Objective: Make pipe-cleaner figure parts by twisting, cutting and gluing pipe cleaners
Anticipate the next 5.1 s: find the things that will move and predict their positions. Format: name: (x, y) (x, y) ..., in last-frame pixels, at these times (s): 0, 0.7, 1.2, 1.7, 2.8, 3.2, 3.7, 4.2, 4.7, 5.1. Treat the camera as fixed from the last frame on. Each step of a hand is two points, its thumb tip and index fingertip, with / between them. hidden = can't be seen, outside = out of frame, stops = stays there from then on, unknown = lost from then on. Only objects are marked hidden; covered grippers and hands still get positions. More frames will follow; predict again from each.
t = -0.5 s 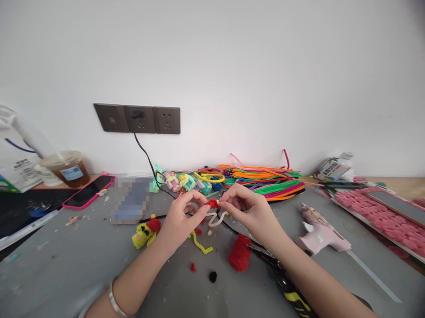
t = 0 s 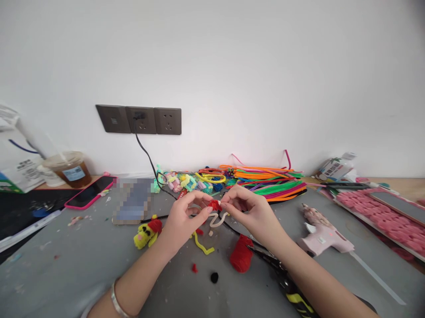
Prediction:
red pipe-cleaner piece with white tip: (215, 206) (216, 206) (216, 208) (215, 206) (214, 203) (215, 205) (213, 206) (215, 208) (204, 196) (207, 208)
left hand: (210, 207)/(212, 203) (212, 208)/(215, 205) (212, 209)/(216, 206) (210, 206)/(212, 203) (209, 203)/(208, 203) (212, 207)/(213, 205) (211, 206)/(211, 206) (211, 207)/(214, 207) (203, 198)/(201, 199) (206, 208)/(202, 208)
right hand: (222, 201)/(224, 207) (222, 202)/(224, 209) (222, 203)/(224, 211) (222, 201)/(224, 207) (218, 208)/(220, 203) (220, 204)/(224, 209) (218, 210)/(220, 208) (220, 208)/(225, 213) (217, 217)/(217, 212) (221, 204)/(223, 213)

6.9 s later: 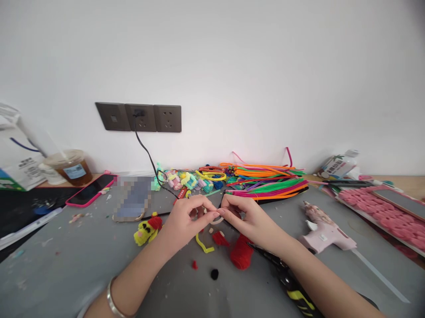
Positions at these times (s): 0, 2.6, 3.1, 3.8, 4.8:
pink hot glue gun: (324, 231) hidden (349, 151) (275, 154) (278, 177)
small red pipe-cleaner piece: hidden (200, 216) (194, 194) (196, 190) (204, 195)
left hand: (218, 211)/(216, 220) (202, 215)/(204, 219) (196, 197)/(198, 198) (200, 190)/(199, 193) (204, 193)/(202, 196)

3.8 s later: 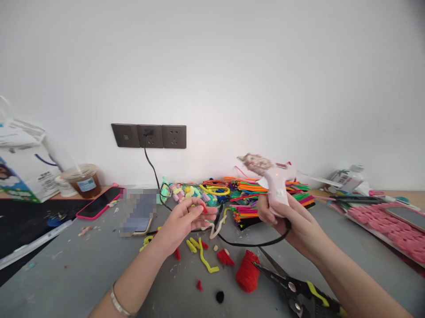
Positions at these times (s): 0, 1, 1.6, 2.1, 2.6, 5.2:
pink hot glue gun: (274, 175) (278, 197) (257, 205) (255, 208) (255, 208) (330, 252)
small red pipe-cleaner piece: (201, 206) (209, 211) (210, 212) (210, 213) (211, 213) (203, 206)
right hand: (267, 197)/(271, 211) (293, 206)/(279, 233) (268, 219)/(273, 242) (264, 221)/(269, 242) (263, 221)/(255, 237) (302, 261)/(314, 294)

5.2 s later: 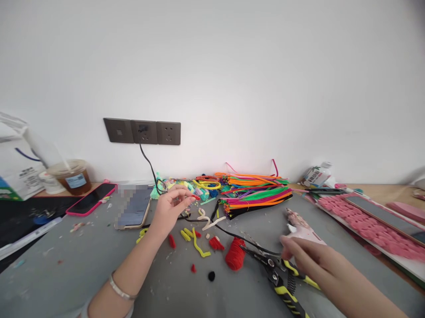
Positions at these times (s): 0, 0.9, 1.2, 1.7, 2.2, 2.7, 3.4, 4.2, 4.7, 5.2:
small red pipe-cleaner piece: (197, 198) (194, 195) (196, 197) (211, 215) (211, 215) (212, 216) stops
small red pipe-cleaner piece: (197, 234) (200, 226) (209, 215) (219, 208) (217, 210) (215, 213) stops
left hand: (193, 197)/(192, 199) (191, 195)/(191, 198) (195, 198)/(193, 200) (210, 214)/(208, 216) (210, 214)/(209, 217) stops
right hand: (279, 240)/(288, 266) (208, 227)/(205, 228) (214, 220)/(213, 216) (219, 212)/(220, 211) (217, 212)/(219, 214) (215, 214)/(219, 217) (215, 215)/(218, 219) stops

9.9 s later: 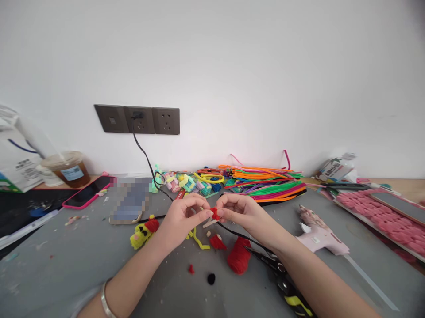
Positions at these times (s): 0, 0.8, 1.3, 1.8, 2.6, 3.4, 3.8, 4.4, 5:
pink hot glue gun: (318, 235) (318, 235) (318, 235) (318, 235) (329, 218) (262, 171) (256, 193) (255, 213) (256, 214)
small red pipe-cleaner piece: (213, 215) (213, 214) (213, 214) (212, 213) (212, 213) (192, 199) (185, 202) (191, 215) (193, 216)
small red pipe-cleaner piece: (215, 212) (215, 211) (215, 213) (215, 212) (215, 212) (195, 198) (187, 202) (193, 215) (194, 216)
left hand: (213, 210)/(209, 216) (211, 209)/(208, 212) (211, 211)/(207, 216) (209, 211)/(205, 214) (212, 211)/(205, 215) (192, 191)/(196, 197) (187, 195)/(187, 205) (192, 206)/(191, 215) (194, 207)/(189, 217)
right hand: (215, 212)/(218, 215) (214, 210)/(218, 214) (214, 210)/(219, 214) (264, 194)/(264, 203) (320, 215)/(310, 216) (264, 201)/(263, 187) (257, 214)/(257, 232) (255, 233)/(237, 243) (255, 234)/(242, 245)

